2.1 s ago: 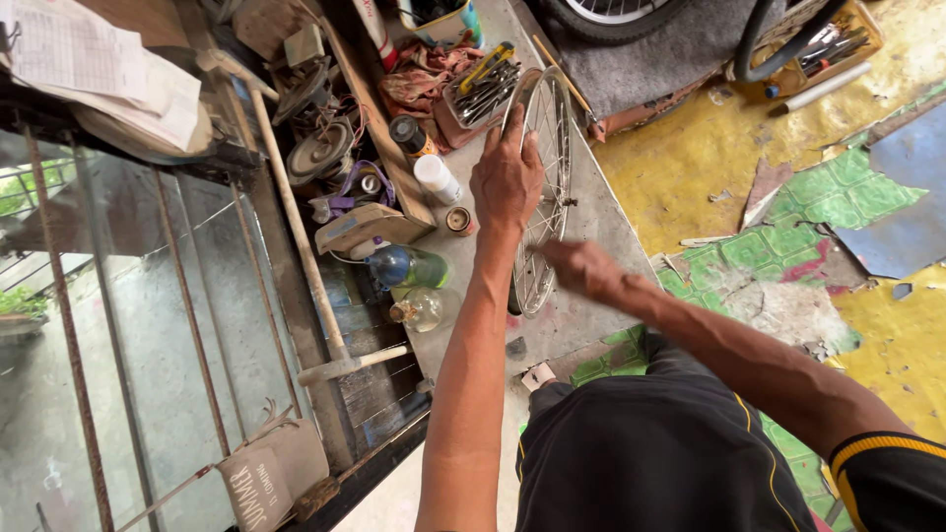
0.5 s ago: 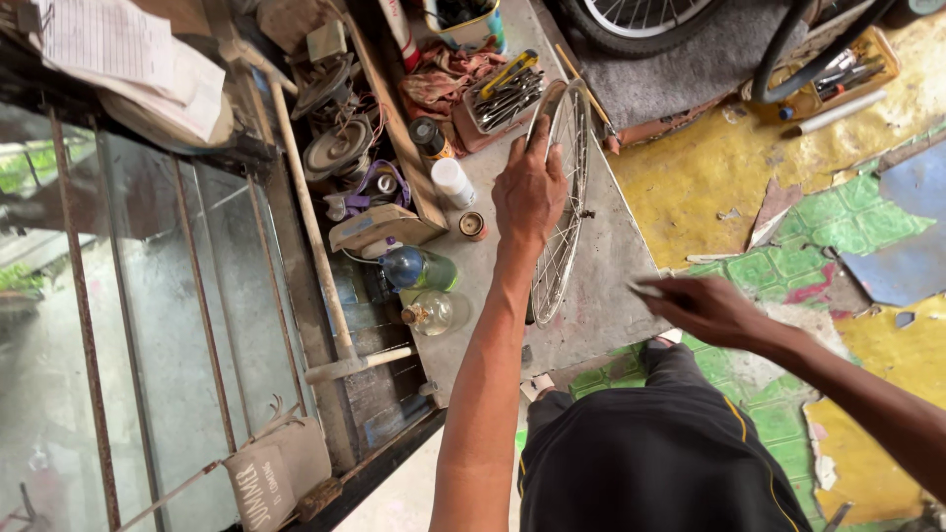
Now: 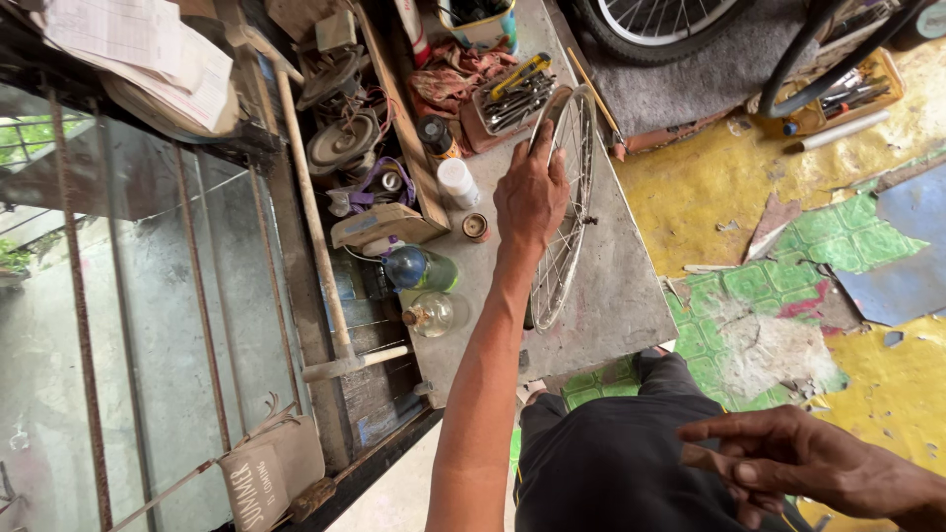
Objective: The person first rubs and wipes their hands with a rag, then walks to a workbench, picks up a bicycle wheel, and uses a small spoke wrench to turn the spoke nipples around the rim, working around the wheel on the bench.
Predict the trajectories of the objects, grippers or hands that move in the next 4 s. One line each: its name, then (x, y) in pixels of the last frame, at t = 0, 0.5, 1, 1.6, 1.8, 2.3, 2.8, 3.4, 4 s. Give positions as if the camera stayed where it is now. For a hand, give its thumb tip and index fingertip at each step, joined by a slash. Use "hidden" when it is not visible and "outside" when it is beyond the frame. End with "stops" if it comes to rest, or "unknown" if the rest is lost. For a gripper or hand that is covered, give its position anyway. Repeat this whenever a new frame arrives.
small spoke wrench: (622, 272) (600, 245) (579, 221) (572, 240) (562, 250) (564, 244) (558, 257) (546, 279) (559, 261)
right hand: (742, 467)/(701, 433) (751, 438)/(712, 401) (596, 236)/(577, 218) (582, 255)/(567, 235) (582, 267)/(562, 247) (575, 261)/(554, 249) (574, 272)/(552, 257) (569, 284)/(552, 274) (565, 254)/(559, 258)

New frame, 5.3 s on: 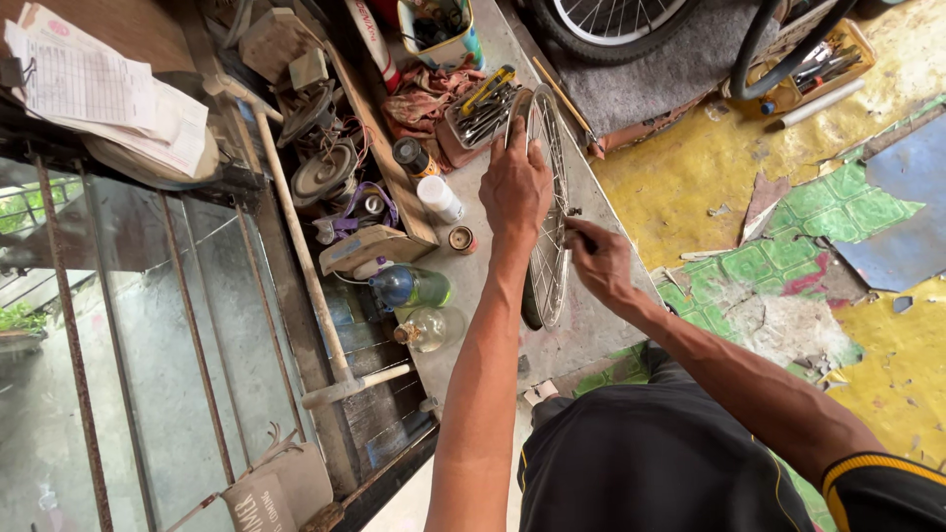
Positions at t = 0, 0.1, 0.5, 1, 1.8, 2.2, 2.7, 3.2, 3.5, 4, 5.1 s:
small spoke wrench: (566, 220) (557, 228) (542, 232) (549, 232) (550, 235) (550, 234) (570, 223) (555, 252) (562, 223) (572, 227) (581, 225)
right hand: (571, 235)/(564, 222) (562, 237)/(555, 224) (547, 240)/(538, 233) (555, 242)/(552, 247) (556, 241)/(550, 247) (558, 242)/(550, 239) (579, 231)/(568, 224) (571, 257)/(558, 247) (569, 235)/(560, 225) (577, 227)/(571, 227) (582, 228)/(575, 225)

